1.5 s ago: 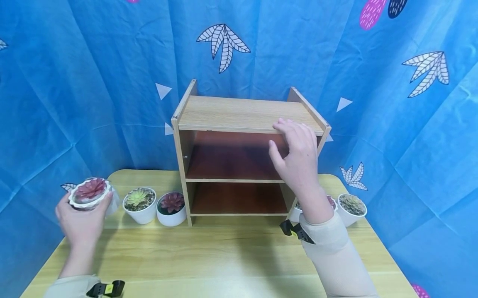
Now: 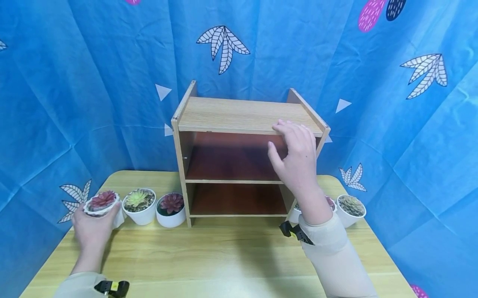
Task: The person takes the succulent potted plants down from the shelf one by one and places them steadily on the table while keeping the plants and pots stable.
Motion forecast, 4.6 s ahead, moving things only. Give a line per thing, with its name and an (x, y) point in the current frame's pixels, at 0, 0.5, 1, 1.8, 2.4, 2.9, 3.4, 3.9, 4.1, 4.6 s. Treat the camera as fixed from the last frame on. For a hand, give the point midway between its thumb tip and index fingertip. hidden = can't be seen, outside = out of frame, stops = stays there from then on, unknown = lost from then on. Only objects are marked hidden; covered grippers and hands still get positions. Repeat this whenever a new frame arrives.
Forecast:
left hand: (94, 205) (96, 206) (96, 208) (98, 209) (97, 210) (96, 211) (99, 207) (112, 193) (117, 189) (128, 176)

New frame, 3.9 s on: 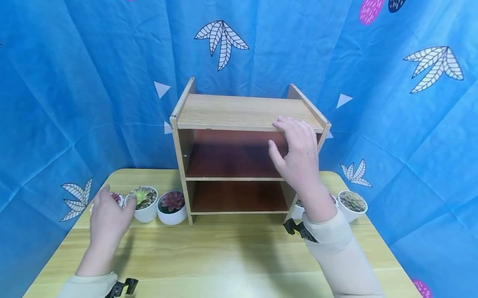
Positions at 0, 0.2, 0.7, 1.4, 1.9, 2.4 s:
left hand: (113, 192) (117, 187) (127, 175) (162, 166) (183, 164) unknown

